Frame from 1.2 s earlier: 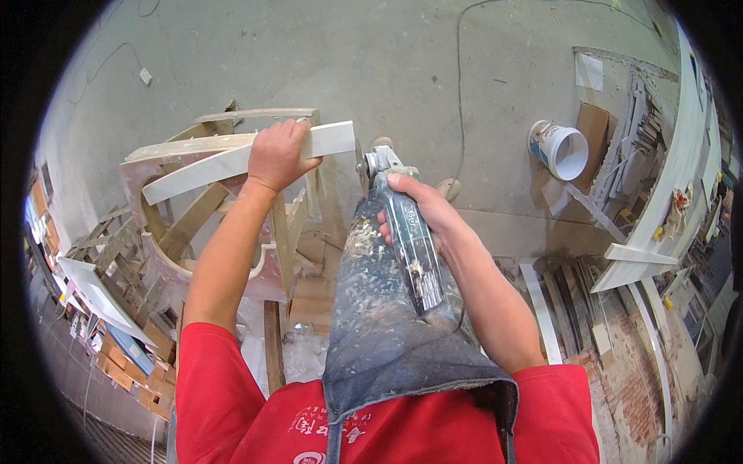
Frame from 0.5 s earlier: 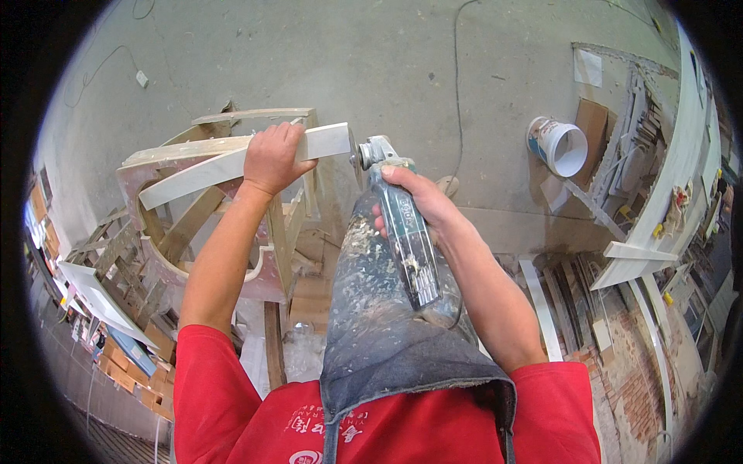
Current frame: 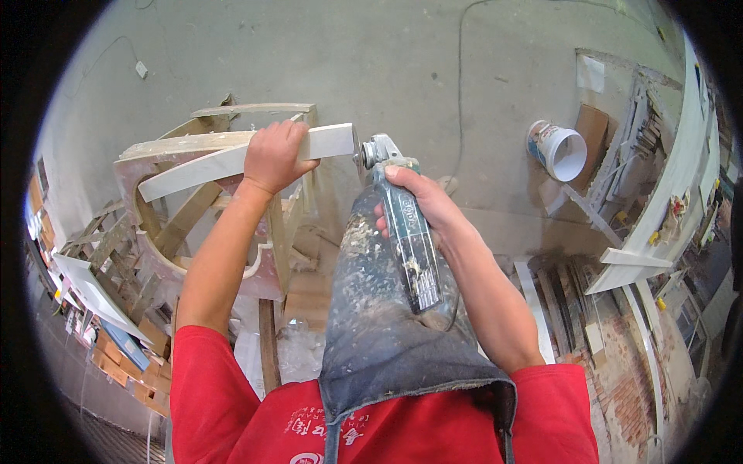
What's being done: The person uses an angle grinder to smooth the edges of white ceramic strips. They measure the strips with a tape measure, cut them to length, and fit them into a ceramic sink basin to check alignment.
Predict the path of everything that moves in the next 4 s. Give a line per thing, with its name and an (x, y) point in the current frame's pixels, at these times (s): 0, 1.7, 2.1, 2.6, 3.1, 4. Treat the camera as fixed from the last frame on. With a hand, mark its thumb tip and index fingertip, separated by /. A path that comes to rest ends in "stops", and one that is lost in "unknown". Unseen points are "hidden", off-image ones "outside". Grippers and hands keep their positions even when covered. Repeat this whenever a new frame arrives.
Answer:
angle grinder: (403, 218) (403, 216) (439, 211) (426, 204) (418, 188) (399, 179)
left hand: (314, 155)/(304, 131) (306, 153)/(301, 125) (305, 160)/(307, 134) (294, 154)/(300, 132) (287, 162)/(292, 141) (284, 170)/(291, 142)
right hand: (390, 169)/(383, 188) (393, 173)/(391, 192) (428, 176)/(427, 177) (409, 172)/(402, 175) (397, 168)/(394, 161) (375, 164)/(378, 148)

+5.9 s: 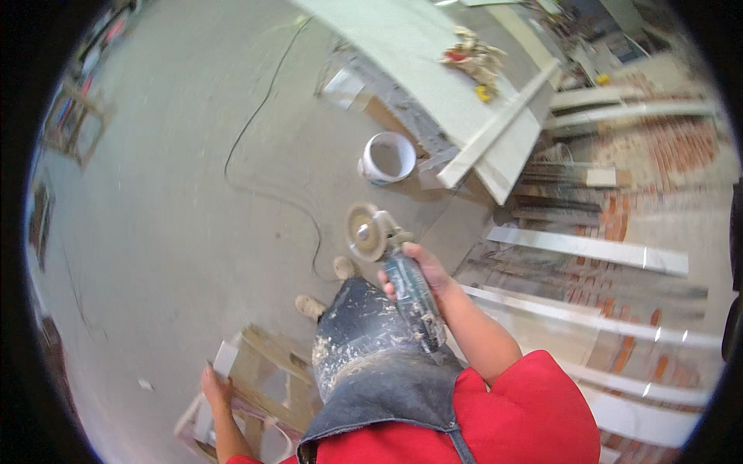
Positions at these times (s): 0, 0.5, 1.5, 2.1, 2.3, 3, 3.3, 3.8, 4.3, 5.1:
angle grinder: (402, 276) (528, 234) (531, 245) (444, 283) (409, 260) (392, 167) (391, 164) (391, 164) (388, 164) (400, 168)
short white ceramic strip: (216, 383) (247, 271) (424, 73) (424, 72) (428, 79) (439, 102) stops
long white ceramic strip: (511, 113) (511, 113) (511, 113) (511, 113) (511, 113) (506, 130) stops
left hand: (227, 380)/(212, 370) (262, 267)/(247, 255) (407, 109)/(418, 97) (405, 98)/(418, 89) (436, 132)/(459, 137) (437, 167)/(448, 184) stops
right hand: (405, 242)/(381, 264) (550, 222)/(526, 210) (550, 244)/(529, 228) (475, 294)/(461, 271) (439, 276)/(426, 258) (418, 198)/(407, 192) (418, 192)/(409, 191) (421, 194)/(407, 196) (420, 194)/(403, 195) (430, 197)/(415, 197)

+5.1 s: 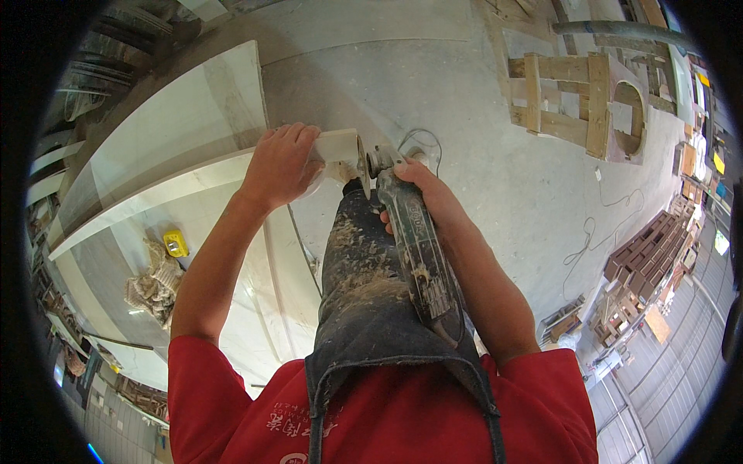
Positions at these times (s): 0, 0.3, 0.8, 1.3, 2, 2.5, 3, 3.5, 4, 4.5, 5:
angle grinder: (410, 232) (411, 227) (410, 241) (409, 245) (408, 240) (407, 237) (407, 233) (402, 223) (398, 217) (406, 200) (403, 203)
right hand: (400, 167)/(390, 164) (401, 162)/(390, 158) (400, 179)/(389, 183) (402, 181)/(390, 179) (402, 174)/(391, 181) (402, 165)/(392, 175) (399, 165)/(389, 175) (388, 156)/(379, 166) (375, 157)/(366, 168) (374, 138)/(367, 146) (374, 144)/(364, 152)

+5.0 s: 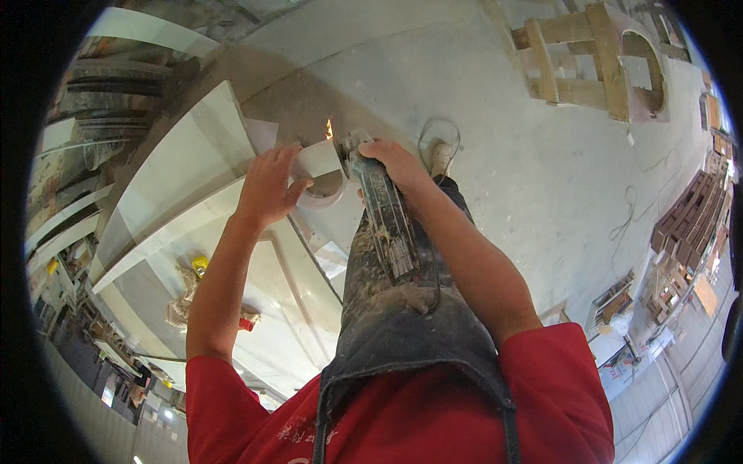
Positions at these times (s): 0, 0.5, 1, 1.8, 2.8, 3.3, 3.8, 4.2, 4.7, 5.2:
angle grinder: (383, 206) (437, 136) outside (137, 106) (141, 154) (138, 182) (134, 215) stops
long white ceramic strip: (180, 223) (185, 219) (206, 222) (201, 200) (205, 180) stops
yellow tape measure: (200, 266) (200, 266) (200, 266) (200, 266) (208, 277) (363, 226) (413, 140) (517, 165) (480, 147) (473, 142)
left hand: (304, 182)/(297, 148) (325, 173)/(316, 147) (325, 151)/(310, 188) (450, 132)/(436, 169) (217, 263)/(227, 277) (384, 231)/(361, 221) (391, 126)/(379, 172) (506, 147)/(495, 145) (479, 148)/(474, 143) (475, 147)/(469, 143)
right hand: (367, 147)/(361, 156) (440, 83)/(420, 102) outside/(315, 2) (147, 92)/(166, 105) (190, 76)/(160, 99) (165, 124)/(140, 142) (380, 140)/(388, 133) (203, 203)/(207, 197) (179, 206)/(180, 201) (181, 204)/(182, 199)

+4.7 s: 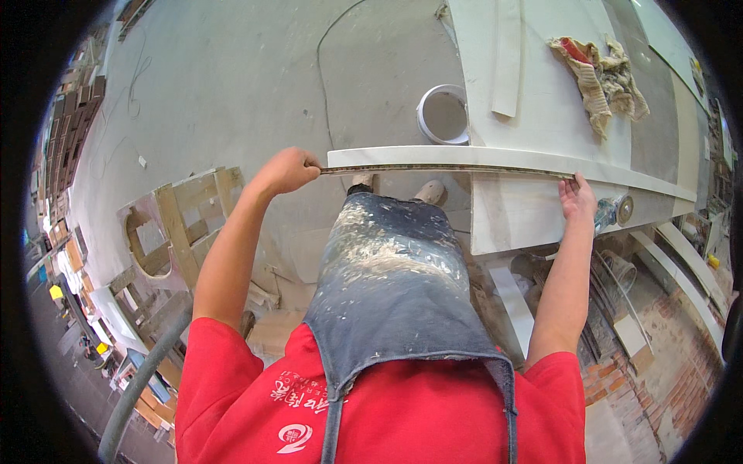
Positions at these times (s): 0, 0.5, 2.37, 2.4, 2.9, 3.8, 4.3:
right hand: (576, 171)/(574, 174) (575, 172)/(572, 174) (573, 171)/(569, 173) (573, 171)/(570, 173) (572, 171)/(569, 173) (572, 172)/(568, 173) (562, 172)/(557, 175)

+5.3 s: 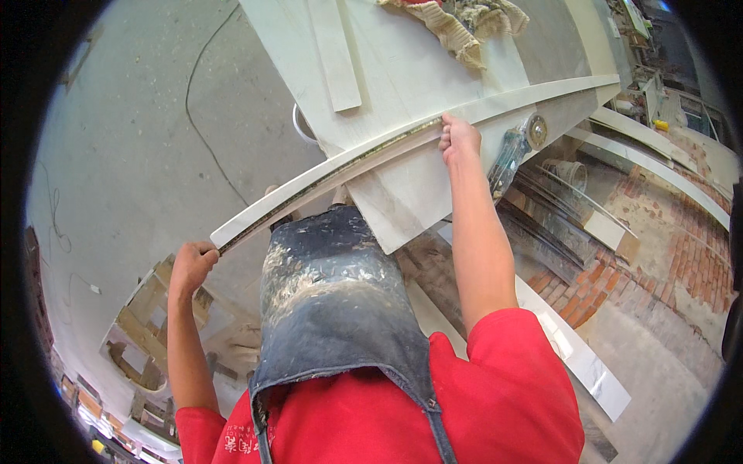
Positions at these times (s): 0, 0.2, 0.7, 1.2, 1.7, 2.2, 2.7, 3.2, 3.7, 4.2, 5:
angle grinder: (511, 154) (511, 154) (511, 154) (503, 154) (503, 156) (502, 155) (489, 175) (481, 195) (494, 227) (395, 244) (380, 249)
long white ceramic strip: (441, 119) (441, 119) (441, 119) (441, 119) (438, 102) (426, 113) (416, 123) (414, 121) (415, 124) (417, 137) (410, 141)
yellow tape measure: (211, 253) (210, 255) (213, 260) (378, 101) (406, 64) stops
left hand: (213, 256)/(211, 260) (211, 258)/(208, 261) (225, 266)/(220, 241) (387, 108)/(389, 76) (324, 192)/(311, 158) (257, 234)/(244, 210) (215, 262)/(201, 240) (286, 216)/(274, 185) (282, 215)/(270, 197) (289, 224)/(277, 197) (293, 221)/(283, 201)
right hand: (444, 114)/(445, 120) (446, 127)/(447, 134) (431, 158)/(426, 167) (473, 177)/(490, 182) (470, 193)/(489, 188) (465, 194)/(479, 191) (453, 218)/(469, 212) (465, 226)/(462, 212) (499, 242)/(473, 226) (397, 218)/(380, 222) (368, 219)/(371, 228)

